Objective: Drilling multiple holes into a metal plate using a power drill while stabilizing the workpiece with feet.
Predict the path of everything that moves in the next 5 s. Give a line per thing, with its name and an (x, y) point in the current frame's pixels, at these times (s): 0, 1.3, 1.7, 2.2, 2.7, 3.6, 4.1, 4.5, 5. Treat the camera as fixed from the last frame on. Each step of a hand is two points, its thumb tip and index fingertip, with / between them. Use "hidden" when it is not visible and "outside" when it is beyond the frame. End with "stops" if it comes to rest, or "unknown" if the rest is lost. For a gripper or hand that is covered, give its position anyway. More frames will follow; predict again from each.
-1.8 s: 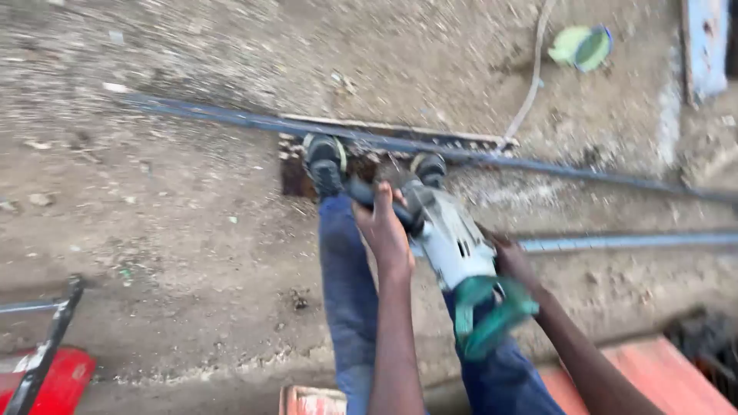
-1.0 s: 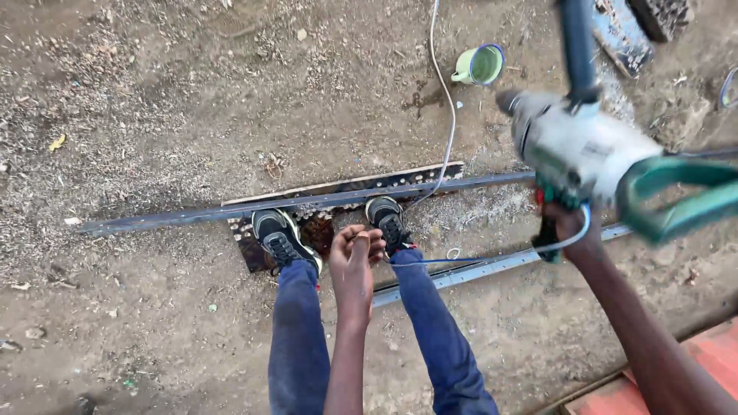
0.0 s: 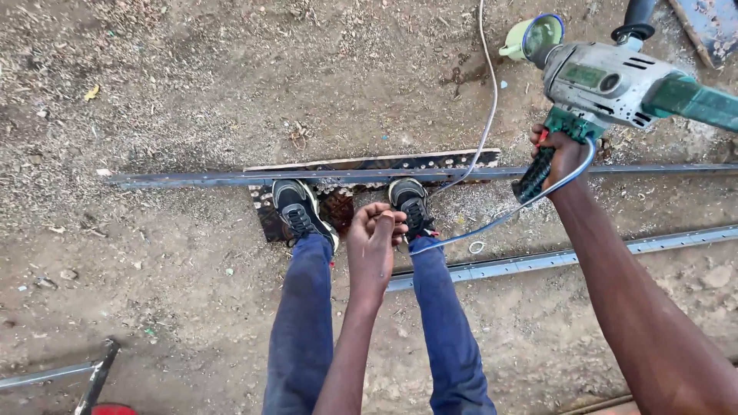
grey and green power drill: (611, 86) (538, 259) (427, 313) (377, 335) (317, 341) (368, 342) (359, 337) (352, 336) (398, 331)
long dark steel angle bar: (444, 174) (444, 174) (444, 174) (444, 174) (444, 174) (463, 179) (474, 173) (514, 180) (514, 180)
left hand: (388, 210)/(390, 206) (346, 227)/(345, 205) (320, 280)/(341, 294) (319, 317)/(331, 336) (303, 345)/(315, 361) (351, 337)/(364, 354) (351, 334)/(364, 345) (337, 323)/(349, 344) (309, 321)/(313, 339)
right hand: (539, 142)/(542, 128) (512, 226)/(501, 217) (461, 288)/(436, 268) (444, 258)/(440, 247) (338, 163)/(347, 162) (420, 172)/(431, 171) (467, 177)/(468, 166) (393, 207)/(397, 205) (412, 287)/(401, 278)

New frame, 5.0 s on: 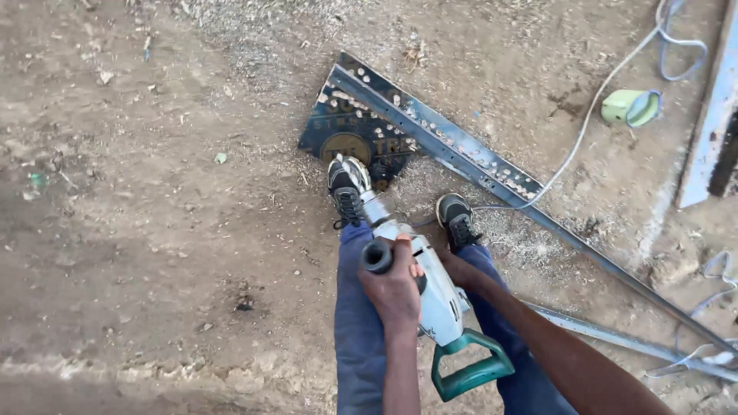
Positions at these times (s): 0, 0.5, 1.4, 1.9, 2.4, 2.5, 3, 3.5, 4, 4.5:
grey and green power drill: (438, 300) (472, 308) (526, 260) (501, 243) (501, 240) (499, 244) (491, 239) (498, 238) (490, 238) (489, 239)
left hand: (407, 237)/(409, 257) (423, 227)/(426, 243) (472, 188)/(467, 202) (453, 174)/(452, 186) (452, 177)/(448, 188) (449, 179)/(447, 188) (424, 182)/(426, 190) (426, 181)/(431, 190) (418, 181)/(426, 190) (424, 179)/(435, 191)
right hand: (429, 271)/(417, 259) (471, 311)/(460, 289) (536, 275)/(534, 246) (522, 264)/(519, 239) (528, 264)/(520, 237) (524, 264)/(521, 236) (524, 263)/(524, 226) (536, 257)/(531, 220) (539, 256)/(526, 218) (539, 252)/(527, 218)

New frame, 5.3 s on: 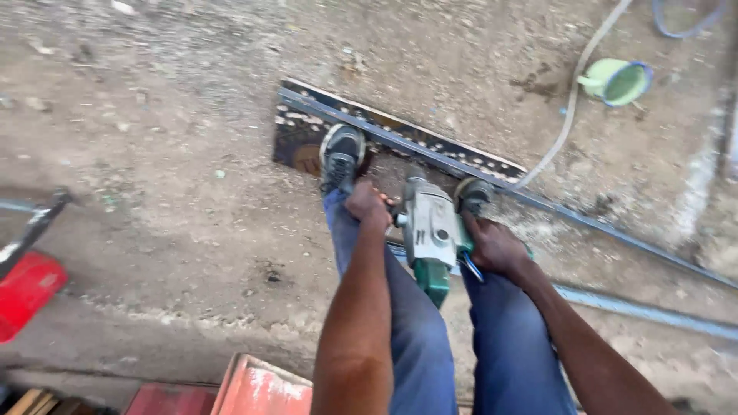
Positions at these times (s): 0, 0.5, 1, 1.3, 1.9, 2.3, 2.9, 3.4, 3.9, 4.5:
grey and green power drill: (431, 231) (436, 230) (433, 228) (430, 226) (434, 228) (435, 225) (450, 235) (432, 251) (429, 238) (427, 242)
left hand: (379, 187)/(378, 197) (383, 191)/(376, 198) (385, 198)/(373, 201) (383, 202)/(370, 201) (384, 212)/(372, 203) (382, 216)/(371, 204) (382, 191)/(386, 197) (365, 199)/(369, 206) (368, 182)/(372, 187) (367, 188)/(371, 190)
right hand: (471, 250)/(464, 215) (473, 249)/(464, 212) (469, 251)/(466, 214) (470, 247)/(465, 213) (469, 247)/(466, 212) (472, 245)/(468, 212) (497, 251)/(484, 220) (467, 268)/(459, 230) (456, 256)/(454, 222) (456, 255)/(453, 224)

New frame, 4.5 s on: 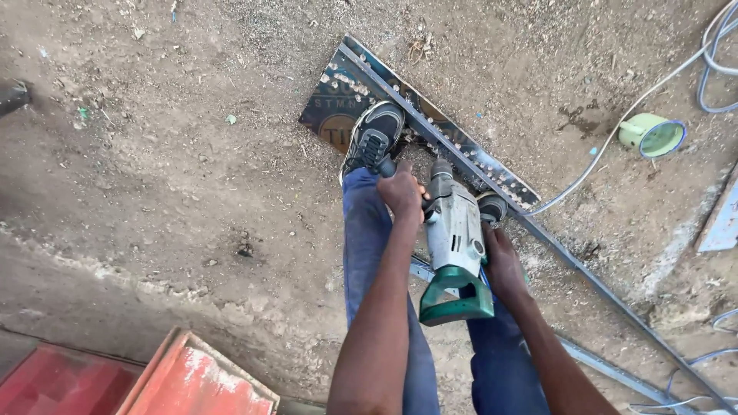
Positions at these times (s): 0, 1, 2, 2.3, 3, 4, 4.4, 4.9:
grey and green power drill: (454, 236) (458, 235) (462, 238) (464, 234) (452, 225) (452, 223) (456, 226) (410, 242)
left hand: (407, 166)/(409, 170) (411, 164)/(413, 170) (417, 164)/(418, 169) (416, 164)/(418, 170) (393, 164)/(398, 171) (381, 174)/(378, 174) (384, 202)/(379, 191) (340, 185)/(353, 193)
right hand: (479, 256)/(484, 224) (475, 257)/(486, 222) (479, 254)/(487, 221) (479, 252)/(486, 221) (479, 251)/(490, 214) (489, 246)/(492, 209) (485, 249)/(495, 213) (466, 265)/(458, 236)

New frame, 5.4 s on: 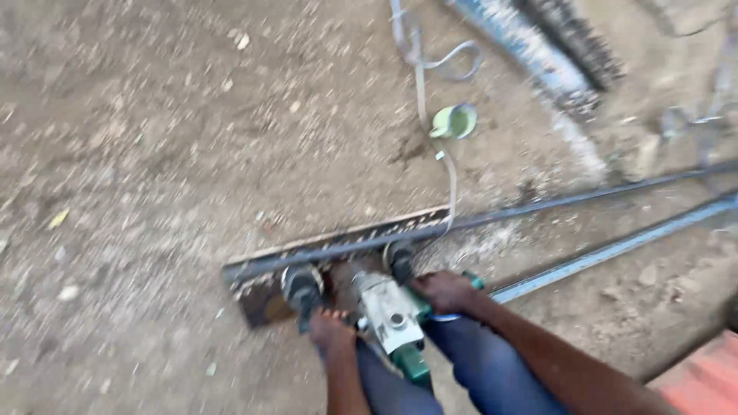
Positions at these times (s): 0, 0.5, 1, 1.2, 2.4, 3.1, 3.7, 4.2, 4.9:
grey and green power drill: (390, 315) (393, 309) (399, 301) (396, 305) (393, 311) (387, 311) (389, 303) (391, 306) (395, 302)

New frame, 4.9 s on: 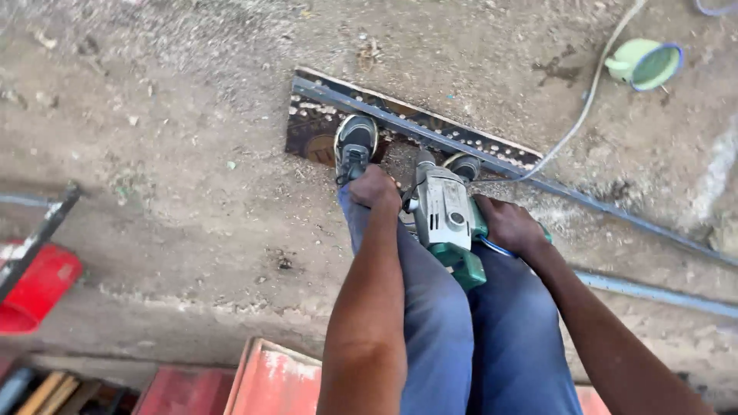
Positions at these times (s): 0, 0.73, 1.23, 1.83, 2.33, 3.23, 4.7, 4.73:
left hand: (383, 188)/(378, 187) (382, 186)/(378, 187) (382, 182)/(376, 184) (375, 187)/(376, 187) (367, 181)/(375, 186) (378, 185)/(376, 186) stops

